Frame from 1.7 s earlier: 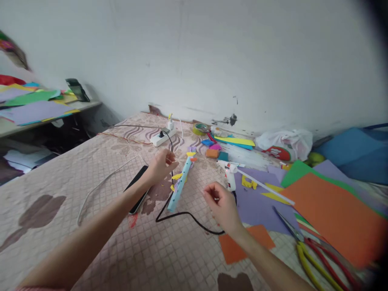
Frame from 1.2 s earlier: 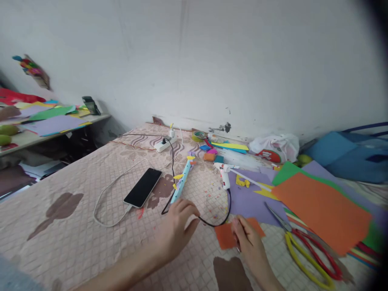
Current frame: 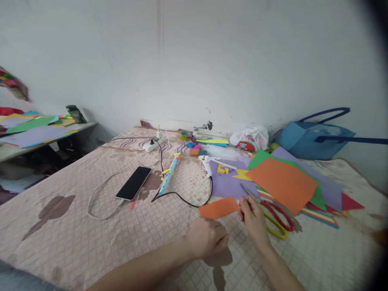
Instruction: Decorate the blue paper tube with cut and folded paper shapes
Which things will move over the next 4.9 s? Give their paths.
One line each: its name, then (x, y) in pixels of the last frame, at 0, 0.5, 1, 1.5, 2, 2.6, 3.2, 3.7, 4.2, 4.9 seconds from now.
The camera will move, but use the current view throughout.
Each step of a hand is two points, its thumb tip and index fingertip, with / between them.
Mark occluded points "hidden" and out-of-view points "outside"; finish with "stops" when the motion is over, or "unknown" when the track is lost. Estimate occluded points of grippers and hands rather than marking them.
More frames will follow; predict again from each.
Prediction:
small orange paper strip: (219, 209) (219, 209) (219, 209) (219, 209) (219, 209) (219, 209) (227, 217) (227, 218) (226, 219) (224, 221)
left hand: (225, 237)/(219, 242) (228, 240)/(225, 240) (222, 234)/(216, 239) (225, 234)/(221, 240) (228, 242)/(227, 243) (218, 224)/(219, 225) (223, 240)/(222, 229) (216, 222)/(217, 220) (171, 181)/(167, 178) (168, 184)/(163, 177)
right hand: (240, 198)/(243, 211) (228, 205)/(228, 210) (229, 231)/(224, 244) (231, 230)/(228, 234) (236, 223)/(236, 227) (228, 223)/(219, 210) (232, 229)/(223, 220) (229, 230)/(220, 218) (220, 216)/(213, 214) (172, 172)/(173, 173)

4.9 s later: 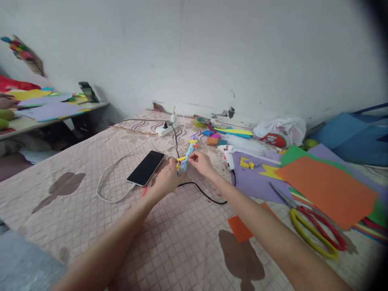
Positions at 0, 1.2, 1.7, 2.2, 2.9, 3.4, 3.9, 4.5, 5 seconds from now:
left hand: (184, 173)/(178, 164) (178, 161)/(175, 158) (184, 154)/(178, 151) (184, 155)/(180, 152) (184, 155)/(180, 153) (204, 165)/(203, 159) (287, 218)/(276, 204) (243, 230)/(244, 236) (192, 207)/(187, 207)
right hand: (189, 160)/(189, 161) (196, 152)/(199, 155) (194, 142)/(196, 146) (204, 154)/(207, 159) (268, 187)/(269, 189) (281, 195)/(274, 194) (299, 204)/(287, 191) (299, 205)/(279, 201) (290, 201)/(279, 201)

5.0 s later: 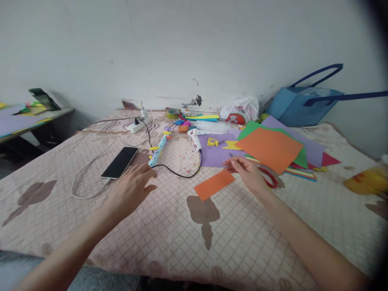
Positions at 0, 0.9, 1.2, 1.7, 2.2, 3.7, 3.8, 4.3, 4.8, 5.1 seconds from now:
small orange paper strip: (215, 185) (215, 183) (222, 175) (222, 181) (214, 188) (212, 186) (213, 186) (214, 188) (214, 190) (215, 191)
left hand: (157, 183)/(154, 184) (198, 175)/(196, 180) (197, 177)/(196, 179) (205, 190)/(206, 179) (202, 192)/(208, 187) (210, 189)/(207, 182) (210, 189)/(208, 183) (209, 186)/(207, 186) stops
right hand: (231, 161)/(227, 163) (210, 195)/(205, 195) (225, 181)/(221, 182) (219, 186)/(213, 184) (218, 185)/(212, 178) (212, 188)/(214, 189) (212, 188)/(214, 190) (215, 185)/(212, 183) (216, 185)/(212, 187) (217, 185)/(212, 187)

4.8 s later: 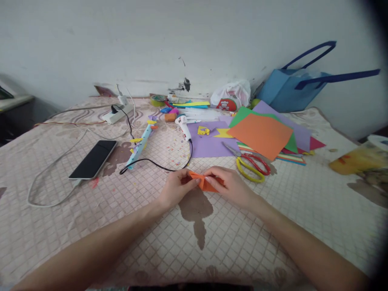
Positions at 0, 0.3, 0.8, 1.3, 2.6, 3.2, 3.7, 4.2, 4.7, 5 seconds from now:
right hand: (208, 179)/(203, 181) (209, 178)/(204, 181) (206, 179)/(207, 185) (207, 178)/(208, 184) (210, 177)/(210, 184) (211, 178)/(210, 183) (211, 179)/(210, 183) (211, 179)/(211, 183) (210, 180)/(210, 185) (208, 181)/(209, 186)

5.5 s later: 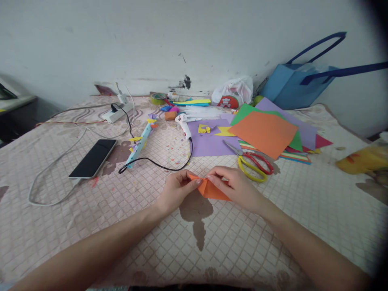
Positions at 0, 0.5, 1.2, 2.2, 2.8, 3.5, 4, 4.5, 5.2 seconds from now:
left hand: (203, 180)/(200, 184) (202, 179)/(197, 183) (202, 180)/(198, 184) (203, 181)/(198, 182) (202, 180)/(197, 183) (205, 183)/(199, 187) (205, 183)/(201, 186) (199, 176)/(199, 182) (196, 174)/(195, 181)

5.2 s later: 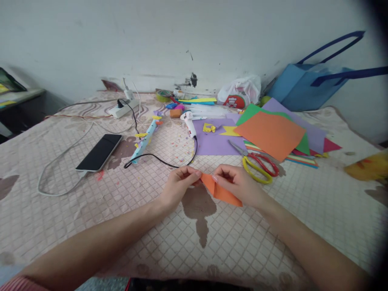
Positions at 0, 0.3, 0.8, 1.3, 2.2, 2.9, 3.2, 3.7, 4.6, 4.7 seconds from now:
left hand: (202, 172)/(200, 179) (196, 164)/(203, 178) (209, 179)/(206, 185) (202, 173)/(201, 178) (213, 184)/(209, 191) (218, 197)/(214, 198) (213, 185)/(210, 187) (206, 174)/(202, 182) (206, 174)/(202, 186) (207, 175)/(203, 186)

